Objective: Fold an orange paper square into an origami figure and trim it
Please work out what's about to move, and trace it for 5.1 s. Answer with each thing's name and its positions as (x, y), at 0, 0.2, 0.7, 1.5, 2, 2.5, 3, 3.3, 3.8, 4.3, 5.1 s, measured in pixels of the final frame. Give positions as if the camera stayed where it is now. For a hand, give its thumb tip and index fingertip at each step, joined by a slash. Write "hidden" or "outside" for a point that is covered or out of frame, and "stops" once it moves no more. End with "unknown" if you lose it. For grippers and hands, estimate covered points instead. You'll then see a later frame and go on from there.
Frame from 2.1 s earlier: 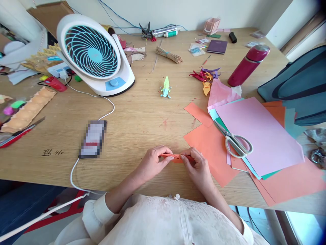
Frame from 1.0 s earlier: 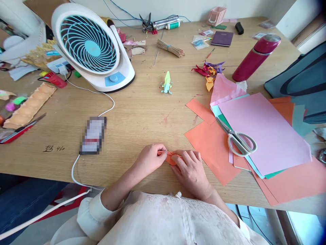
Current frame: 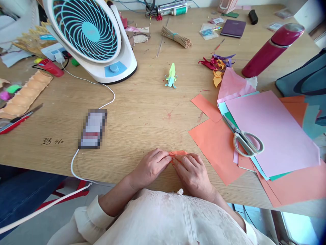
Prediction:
folded orange origami paper: (174, 154) (174, 155) (173, 155) (174, 154) (170, 155) stops
left hand: (169, 162)/(173, 159) (168, 163)/(173, 160) (166, 162)/(170, 161) (171, 160)/(174, 159) (164, 157)/(164, 158) (161, 155)/(160, 158) (159, 155)/(159, 158) (156, 154)/(157, 157) (159, 155)/(159, 157) stops
right hand: (180, 165)/(172, 162) (181, 165)/(173, 163) (182, 165)/(174, 164) (179, 161)/(175, 165) (178, 159)/(174, 162) stops

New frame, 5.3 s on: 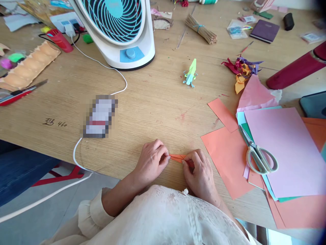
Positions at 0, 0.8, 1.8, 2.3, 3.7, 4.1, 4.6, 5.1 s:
folded orange origami paper: (177, 157) (177, 158) (176, 158) (176, 158) (177, 157) (178, 157) (185, 157) (186, 158)
left hand: (166, 156)/(167, 158) (162, 167)/(173, 158) (158, 168)/(168, 158) (160, 168)/(169, 158) (161, 167)/(174, 160) (160, 165)/(172, 160) (170, 171)/(182, 162) (169, 171)/(184, 162)
right hand: (187, 162)/(187, 165) (188, 162)/(185, 165) (188, 162)/(186, 166) (188, 162)/(186, 166) (187, 161)/(186, 166) (187, 161)/(186, 166) (187, 161)/(186, 166) (195, 171)/(186, 164)

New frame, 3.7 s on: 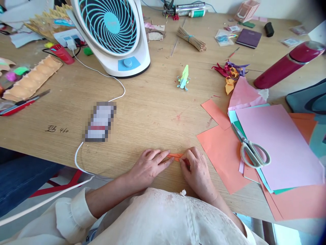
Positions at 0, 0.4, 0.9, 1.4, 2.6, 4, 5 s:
folded orange origami paper: (175, 157) (175, 157) (182, 156) (183, 157) (185, 157) (184, 159) (184, 159)
left hand: (160, 167)/(173, 159) (159, 165)/(170, 159) (168, 169)/(180, 160) (168, 170)/(181, 160) (170, 171)/(182, 161) (167, 166)/(181, 163) (168, 167)/(180, 162)
right hand: (185, 159)/(184, 164) (185, 159)/(184, 164) (185, 159)/(183, 164) (192, 168)/(183, 162) (191, 169)/(180, 161) (194, 176)/(183, 165) (193, 177)/(184, 166)

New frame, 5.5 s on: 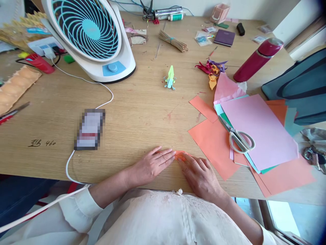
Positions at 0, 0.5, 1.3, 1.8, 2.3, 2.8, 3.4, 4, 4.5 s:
folded orange origami paper: (178, 155) (179, 155) (176, 161) (170, 140) (172, 122) (172, 125) (173, 129) (173, 131) (172, 132)
left hand: (164, 165)/(177, 159) (165, 164)/(177, 159) (173, 158)/(174, 158) (174, 144)/(169, 141) (177, 124)/(168, 129) (174, 125)/(168, 131) (175, 127)/(165, 132) (170, 127)/(165, 132) (175, 131)/(170, 131)
right hand: (189, 171)/(179, 160) (193, 170)/(184, 164) (178, 159)/(181, 163) (172, 142)/(175, 144) (173, 126)/(175, 130) (171, 129)/(175, 132) (170, 131)/(174, 135) stops

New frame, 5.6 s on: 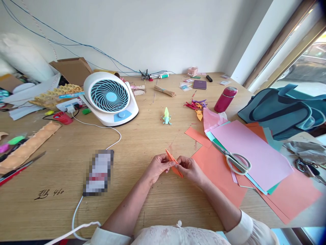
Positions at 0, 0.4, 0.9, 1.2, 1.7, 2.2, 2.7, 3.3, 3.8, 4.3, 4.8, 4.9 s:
folded orange origami paper: (174, 164) (174, 165) (178, 161) (179, 159) (179, 160) (179, 160) (178, 161) (177, 162) (176, 162) (175, 164) (174, 158) (173, 158)

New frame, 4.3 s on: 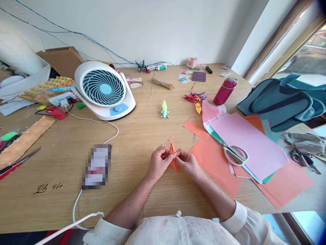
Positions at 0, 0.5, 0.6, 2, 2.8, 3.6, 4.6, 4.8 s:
right hand: (172, 156)/(175, 160) (168, 161)/(174, 166) (168, 161)/(173, 167) (174, 153)/(175, 159) (172, 157)/(176, 160) (174, 155)/(178, 160) stops

